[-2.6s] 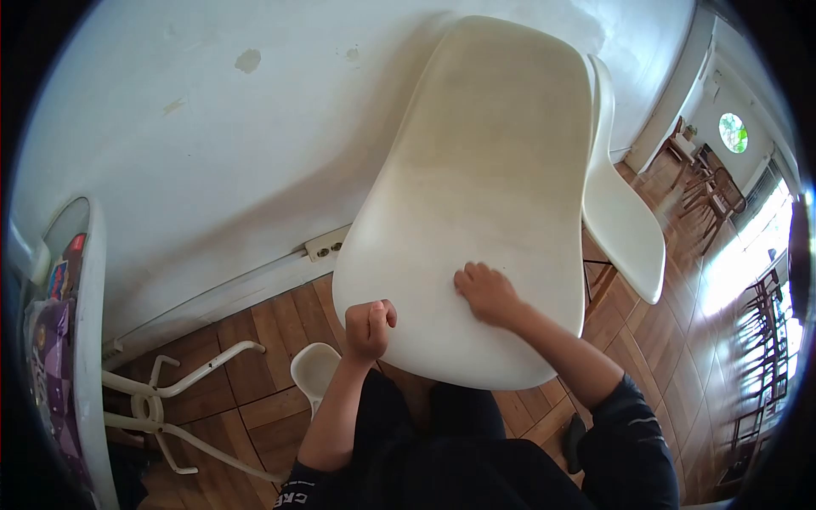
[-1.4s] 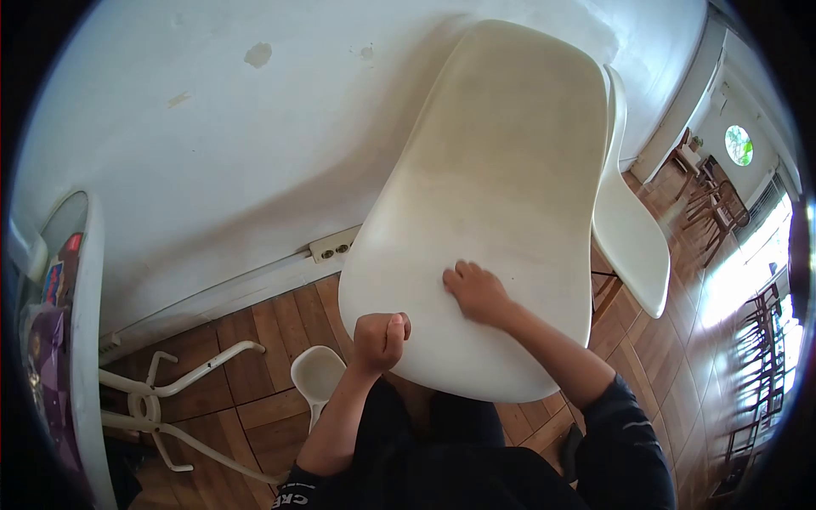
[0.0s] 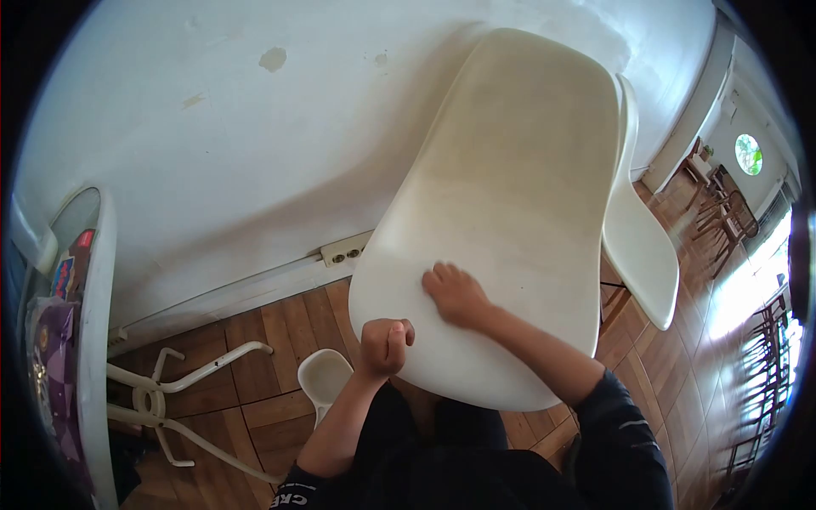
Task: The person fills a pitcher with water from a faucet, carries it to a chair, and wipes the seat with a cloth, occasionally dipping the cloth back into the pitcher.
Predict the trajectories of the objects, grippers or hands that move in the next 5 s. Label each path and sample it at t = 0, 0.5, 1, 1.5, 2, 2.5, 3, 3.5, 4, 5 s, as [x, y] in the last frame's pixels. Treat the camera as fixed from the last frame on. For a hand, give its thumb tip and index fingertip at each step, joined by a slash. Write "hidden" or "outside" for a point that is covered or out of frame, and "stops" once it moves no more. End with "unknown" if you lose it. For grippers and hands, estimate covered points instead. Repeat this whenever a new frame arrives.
small white cloth: [431, 296] [449, 339] [468, 387] [491, 312] [484, 338] [475, 366] [510, 269] [503, 268] [491, 383] [503, 280]
left hand: [399, 319]/[404, 342] [397, 322]/[400, 344] [398, 315]/[404, 336] [402, 319]/[406, 341] [404, 321]/[405, 342] [426, 328]/[425, 347] [469, 346]/[468, 369] stops
right hand: [437, 289]/[433, 282] [429, 228]/[428, 222] [470, 392]/[467, 383] [496, 308]/[496, 303] [500, 225]/[498, 217] [482, 361]/[475, 352] [515, 256]/[510, 242] [505, 250]/[503, 245] [492, 363]/[490, 353] [509, 278]/[506, 275]

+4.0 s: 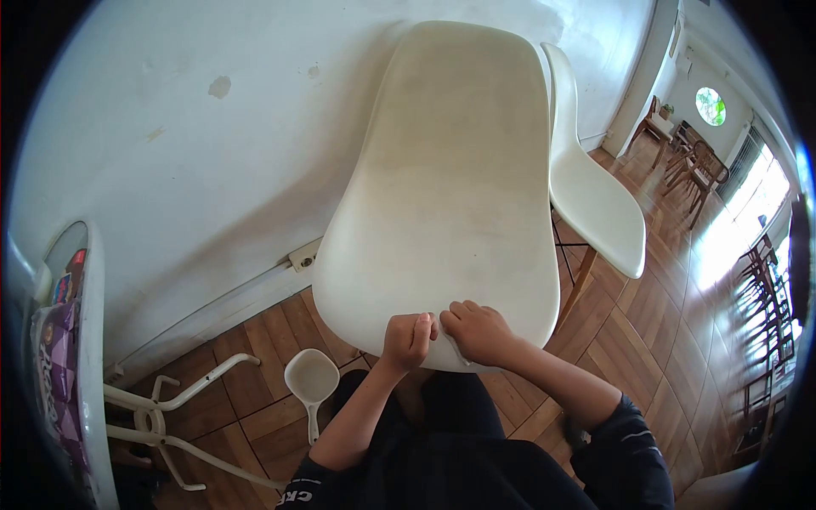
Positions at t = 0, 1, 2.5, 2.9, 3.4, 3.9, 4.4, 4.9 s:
small white cloth: [456, 349] [456, 253] [447, 327] [447, 253] [457, 226] [468, 338] [417, 238] [419, 258]
right hand: [454, 330]/[450, 321] [462, 251]/[459, 249] [449, 321]/[447, 314] [457, 260]/[449, 242] [455, 211]/[454, 204] [460, 321]/[462, 315] [412, 225]/[413, 220] [413, 243]/[415, 240]

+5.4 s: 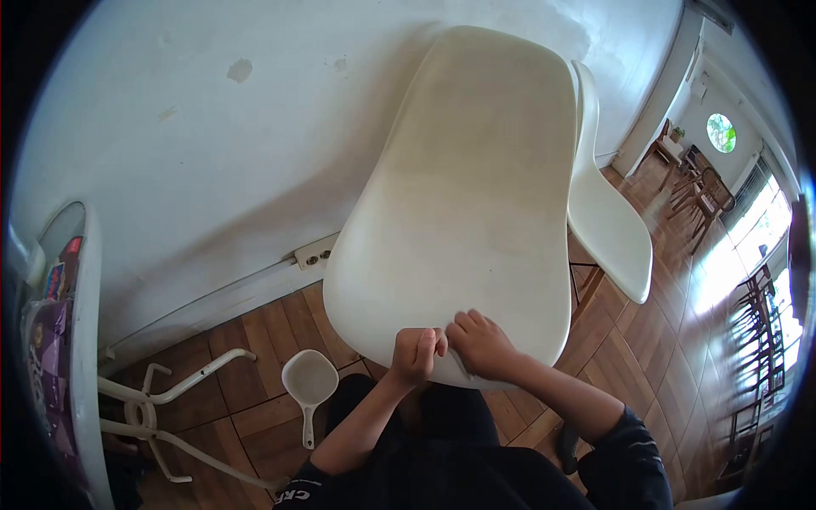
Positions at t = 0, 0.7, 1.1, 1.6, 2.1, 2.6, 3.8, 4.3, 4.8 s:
small white cloth: [460, 363] [429, 235] [431, 309] [451, 352] hidden hidden [399, 224] [455, 363] [429, 244]
left hand: [430, 326]/[437, 351] [424, 327]/[434, 354] [427, 328]/[435, 346] [414, 327]/[427, 346] [412, 329]/[429, 350] [399, 324]/[419, 341] [410, 325]/[427, 348] [406, 320]/[425, 340] [407, 329]/[425, 350]
right hand: [454, 343]/[454, 337] [424, 212]/[428, 208] [433, 304]/[434, 298] [445, 335]/[444, 327] [385, 220]/[387, 212] [424, 328]/[421, 320] [399, 202]/[403, 194] [449, 342]/[445, 331] [428, 229]/[428, 220]

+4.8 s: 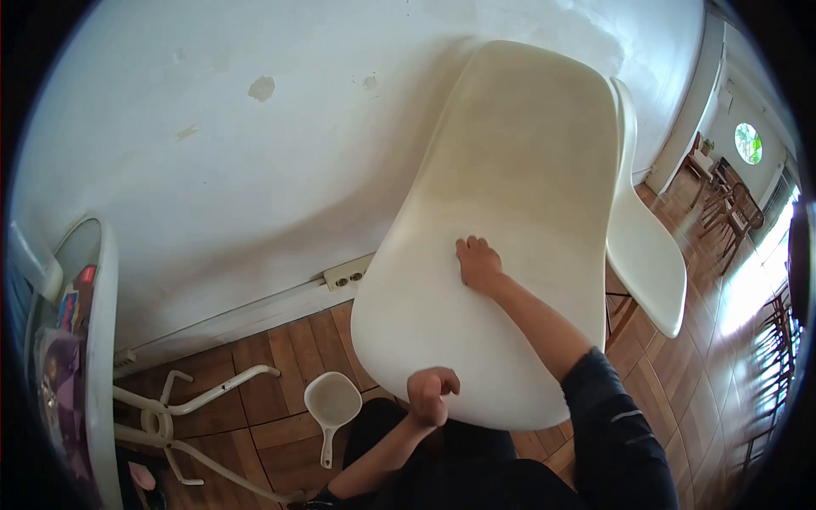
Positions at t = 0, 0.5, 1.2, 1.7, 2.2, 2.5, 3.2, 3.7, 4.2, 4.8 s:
small white cloth: [462, 274] [465, 320] [467, 407] [473, 275] [458, 260] [463, 321] [457, 311] [439, 265] [471, 386] [475, 397]
left hand: [433, 373]/[450, 392] [445, 382]/[452, 398] [419, 393]/[434, 402] [410, 356]/[430, 378] [410, 357]/[427, 380] [415, 353]/[430, 375] [413, 357]/[430, 379] [412, 356]/[428, 377] [410, 348]/[429, 370] [409, 348]/[425, 371]
right hand: [461, 258]/[461, 249] [419, 233]/[419, 230] [469, 400]/[470, 392] [472, 255]/[474, 252] [452, 240]/[454, 237] [466, 317]/[464, 315] [458, 297]/[454, 288] [434, 247]/[437, 243] [468, 378]/[472, 370] [471, 365]/[472, 357]

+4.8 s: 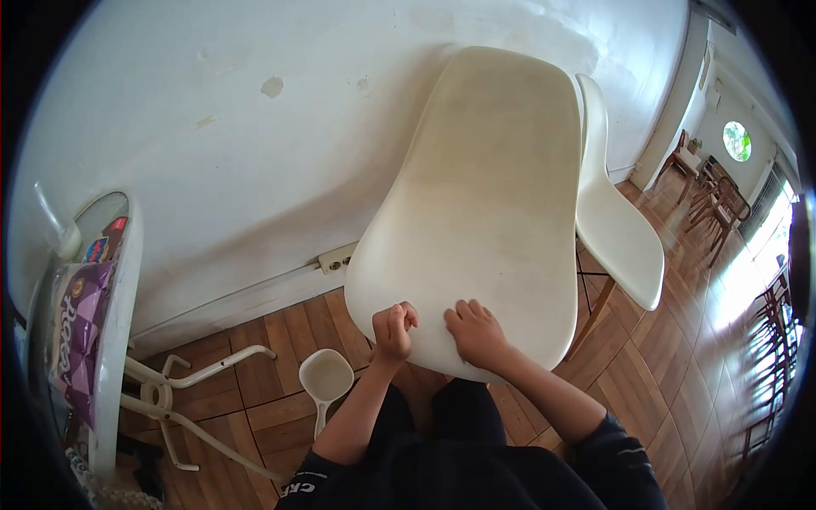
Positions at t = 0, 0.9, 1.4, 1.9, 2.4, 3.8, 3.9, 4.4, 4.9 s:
small white cloth: [458, 353] [453, 349] [431, 243] [417, 253] [464, 375] [441, 368] [457, 376] [555, 341] [531, 368]
left hand: [396, 300]/[411, 325] [398, 304]/[414, 325] [396, 308]/[415, 332] [392, 308]/[411, 332] [389, 299]/[408, 324] [372, 297]/[385, 321] [371, 296]/[384, 320] [388, 372]/[395, 393] [482, 334]/[474, 354]
right hand: [453, 324]/[453, 316] [447, 330]/[439, 324] [431, 223]/[434, 217] [417, 246]/[419, 243] [458, 351]/[460, 342] [443, 361]/[440, 354] [461, 366]/[459, 360] [558, 324]/[564, 323] [521, 335]/[530, 338]

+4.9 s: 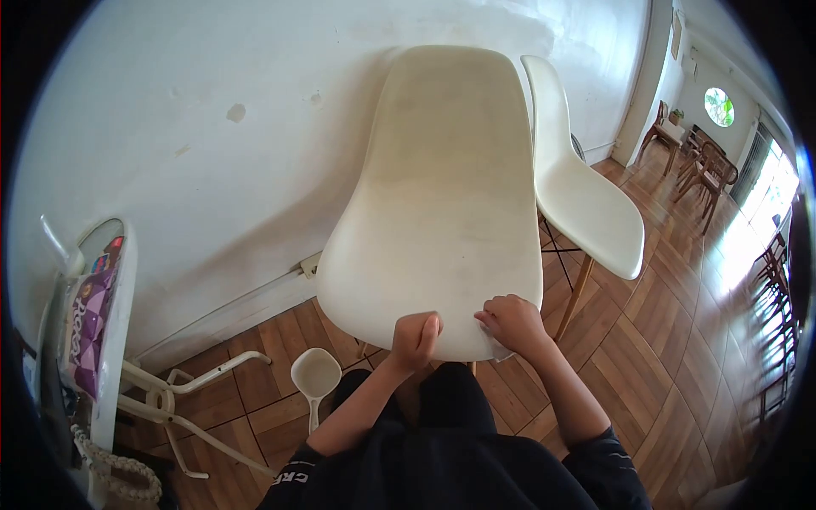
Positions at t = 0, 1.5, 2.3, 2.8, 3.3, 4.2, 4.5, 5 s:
small white cloth: [496, 346] [478, 326] [455, 230] [471, 320] [451, 256] [456, 263] [456, 302] [449, 282]
right hand: [482, 314]/[492, 316] [456, 290]/[468, 298] [461, 228]/[456, 229] [483, 322]/[471, 315] [443, 271]/[456, 249] [442, 285]/[460, 258] [447, 321]/[463, 291] [444, 303]/[453, 280]

